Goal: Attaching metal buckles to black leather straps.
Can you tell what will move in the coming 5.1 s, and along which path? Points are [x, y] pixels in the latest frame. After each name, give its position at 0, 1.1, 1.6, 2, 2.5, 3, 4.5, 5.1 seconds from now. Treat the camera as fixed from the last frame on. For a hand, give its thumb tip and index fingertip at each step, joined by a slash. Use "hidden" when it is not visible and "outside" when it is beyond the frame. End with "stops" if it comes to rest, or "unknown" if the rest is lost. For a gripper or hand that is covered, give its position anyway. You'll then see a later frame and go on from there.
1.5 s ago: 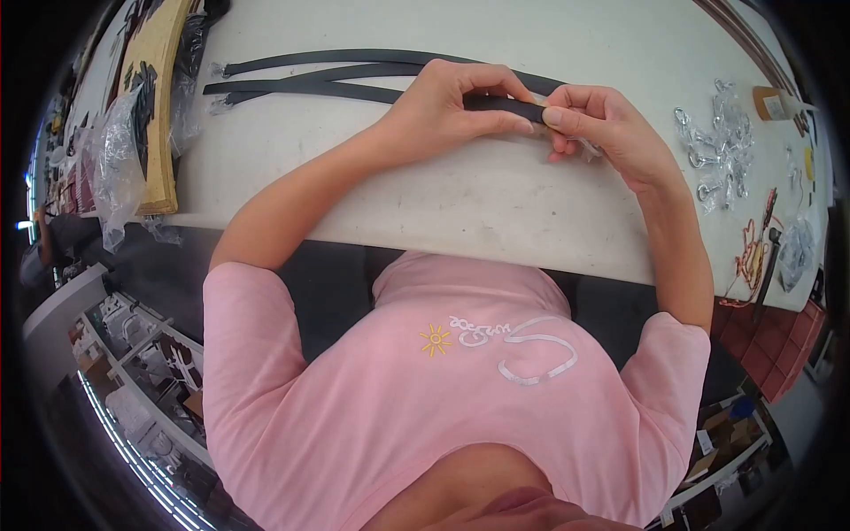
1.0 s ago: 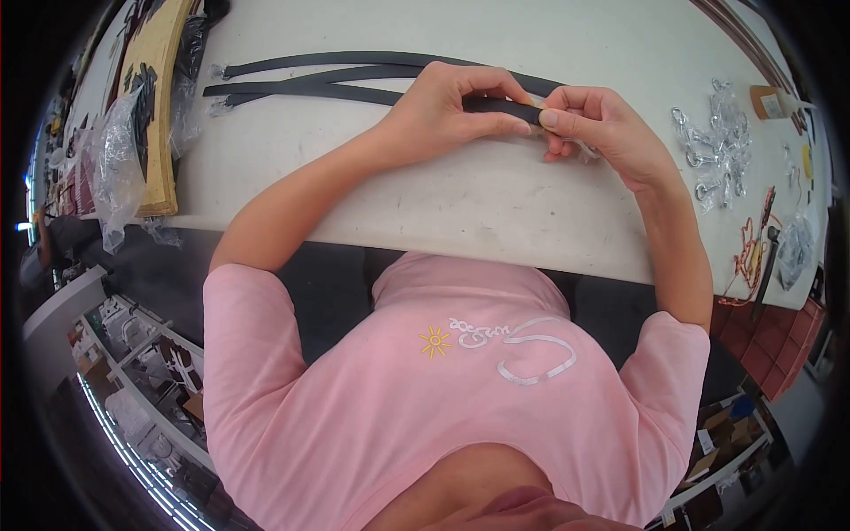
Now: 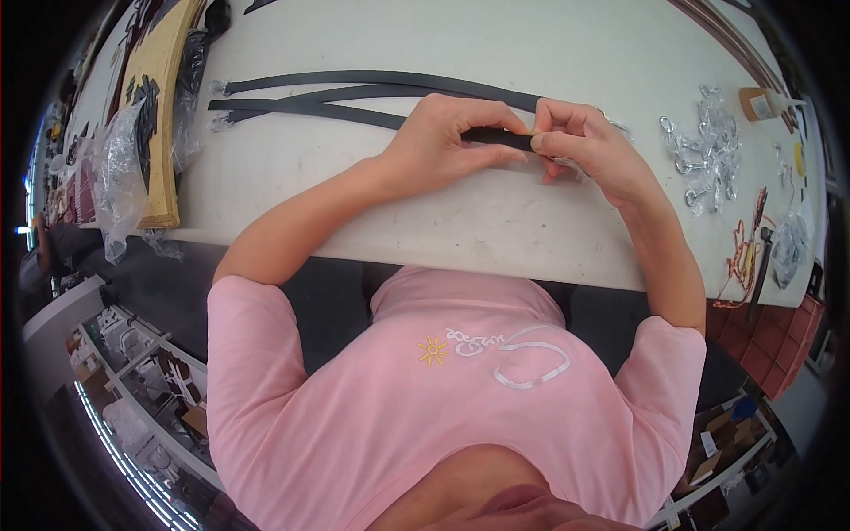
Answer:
black leather strap: [375, 118] [373, 119] [373, 118] [375, 118] [373, 122] [375, 122] [361, 130] [361, 124]
metal snap buckle: [571, 167] [573, 171] [569, 175] hidden hidden hidden [553, 147] [556, 144]
left hand: [515, 158]/[519, 134] [509, 156]/[514, 134] [515, 156]/[516, 134] [511, 149]/[512, 127] [514, 154]/[514, 134] [515, 151]/[509, 132] [495, 154]/[515, 127] [502, 156]/[515, 134]
right hand: [533, 141]/[547, 150] [534, 148]/[535, 150] [529, 152]/[531, 154] [527, 135]/[530, 149] [528, 123]/[538, 150] [522, 133]/[528, 150] [544, 158]/[553, 141] [546, 161]/[555, 150]

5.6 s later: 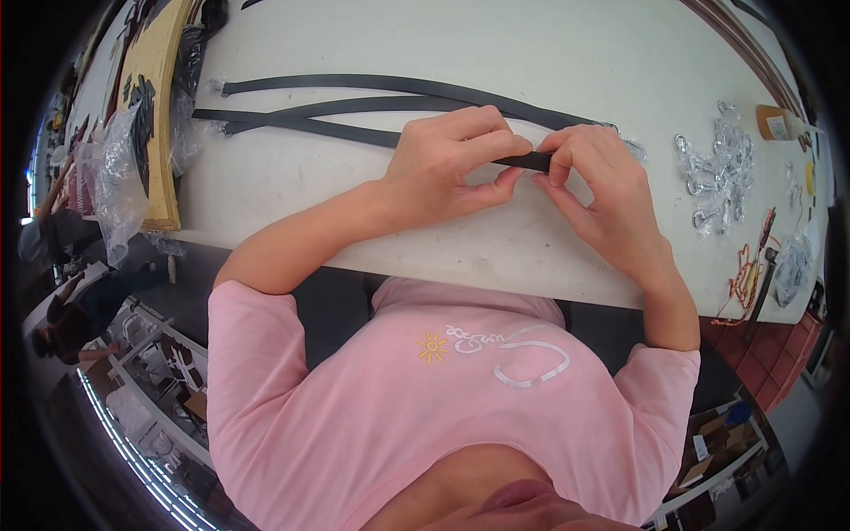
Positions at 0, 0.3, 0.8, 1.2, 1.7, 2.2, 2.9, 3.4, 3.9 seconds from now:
black leather strap: [364, 135] [365, 137] [344, 153] [319, 180] [337, 155] [179, 40] [440, 97] [412, 90] [361, 110]
metal snap buckle: [570, 164] [572, 162] [559, 185] [560, 160] [560, 100] outside [196, 65] stops
metal snap buckle: hidden hidden hidden hidden hidden hidden [769, 132] [754, 104] [514, 110]
left hand: [508, 171]/[521, 153] [510, 167]/[522, 150] [511, 152]/[499, 159] [520, 147]/[505, 160] [520, 144]/[504, 148] unknown
right hand: [554, 178]/[566, 171] [548, 176]/[555, 155] [546, 154]/[529, 150] [532, 146]/[544, 170] [535, 148]/[539, 171] [708, 56]/[688, 29] [561, 147]/[553, 154] [741, 108]/[741, 93] [560, 104]/[543, 81]

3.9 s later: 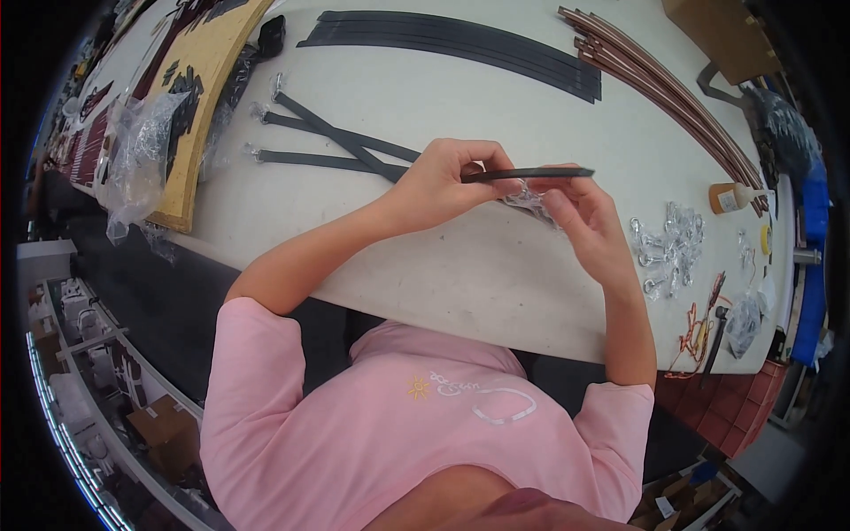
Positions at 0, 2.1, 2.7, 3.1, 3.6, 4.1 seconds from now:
metal snap buckle: [529, 194] [529, 203] [521, 203] [518, 207] [522, 221] [521, 243]
left hand: [513, 190]/[511, 189] [508, 199]/[518, 183] [516, 212]/[522, 187] [514, 216]/[524, 189] [518, 239]/[531, 211] [511, 238]/[525, 212]
right hand: [544, 194]/[535, 176] [549, 204]/[547, 190] [554, 201]/[545, 194] [551, 195]/[542, 207] [544, 209]/[532, 209] [521, 220]/[514, 223]

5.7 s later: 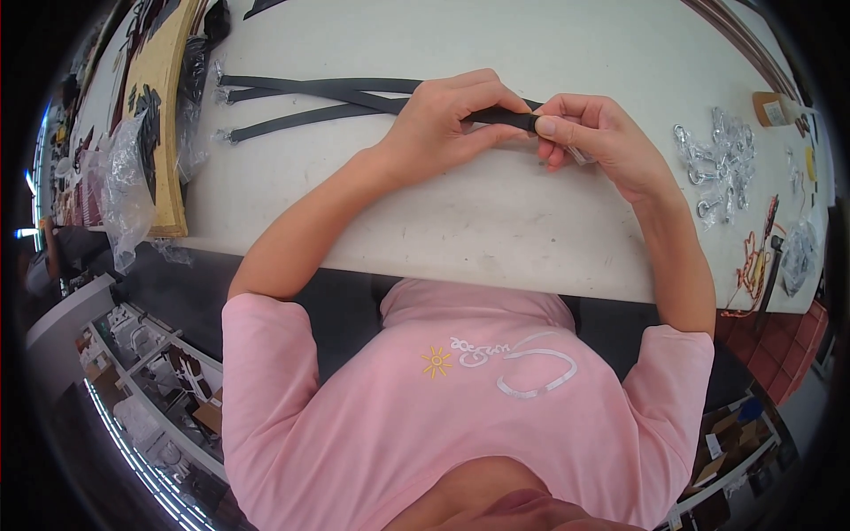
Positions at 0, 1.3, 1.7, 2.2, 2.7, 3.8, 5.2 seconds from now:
black leather strap: [382, 104] [380, 104] [375, 105] [369, 100] [369, 114] [351, 133] [369, 96]
metal snap buckle: [574, 154] [576, 155] [577, 158] [579, 149] hidden [548, 141] hidden
left hand: [515, 138]/[517, 113] [519, 139]/[515, 114] [517, 142]/[518, 115] [500, 137]/[504, 127] [509, 137]/[520, 114] [507, 132]/[504, 140] [501, 134]/[498, 139]
right hand: [538, 123]/[533, 132] [537, 123]/[533, 133] [543, 128]/[534, 134] [541, 152]/[538, 120] [544, 134]/[545, 107] [528, 147]/[529, 142] [541, 144]/[550, 132]

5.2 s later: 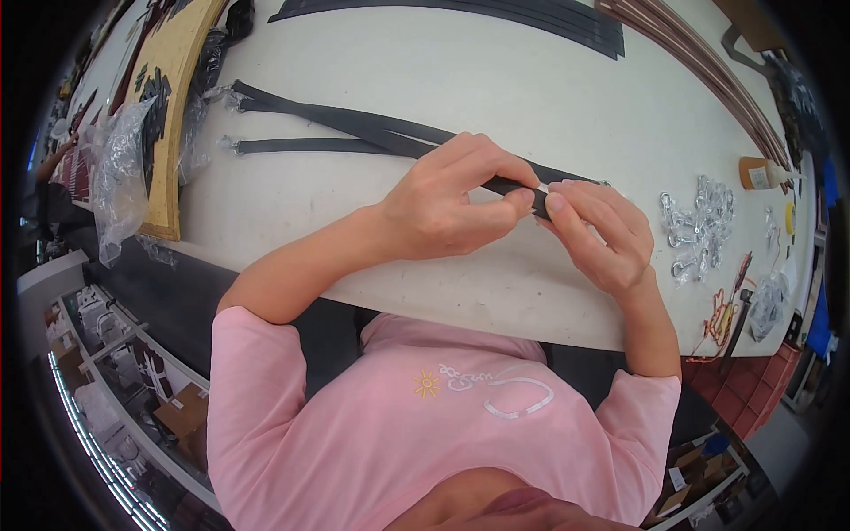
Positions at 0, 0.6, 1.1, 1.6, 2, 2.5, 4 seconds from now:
black leather strap: [394, 142] [375, 158] [387, 153] stops
metal snap buckle: hidden [556, 199] [569, 224] [567, 223] [568, 222] [568, 223] hidden
left hand: [511, 199]/[510, 206] [496, 185]/[512, 176] [508, 196]/[523, 177] [506, 195]/[522, 174] [511, 194]/[522, 174] [511, 195]/[521, 174] [521, 200]/[519, 177]
right hand: [544, 210]/[556, 204] [538, 206]/[541, 196] [540, 191]/[529, 192] [539, 188]/[532, 197] [539, 188]/[530, 193] [538, 188]/[530, 194] [532, 186]/[540, 202]

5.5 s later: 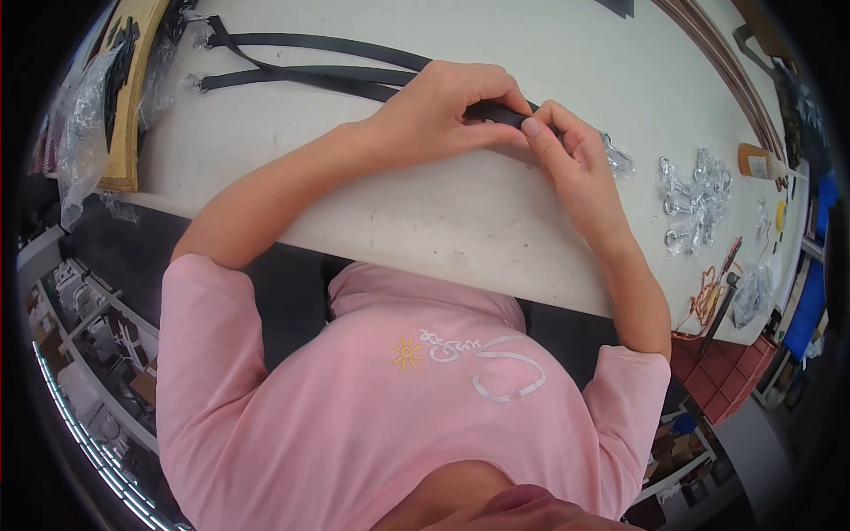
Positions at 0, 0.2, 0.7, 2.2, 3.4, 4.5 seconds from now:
black leather strap: [368, 90] [365, 94] [361, 81] [310, 108] [325, 117] [316, 106]
left hand: [515, 140]/[518, 115] [516, 140]/[521, 116] [508, 137]/[513, 119] [507, 133]/[497, 140] [504, 150]/[491, 148] [505, 137]/[485, 155]
right hand: [523, 127]/[522, 143] [542, 113]/[541, 146] [538, 113]/[540, 142] [531, 118]/[528, 144] [526, 117]/[525, 142] [528, 118]/[531, 154]

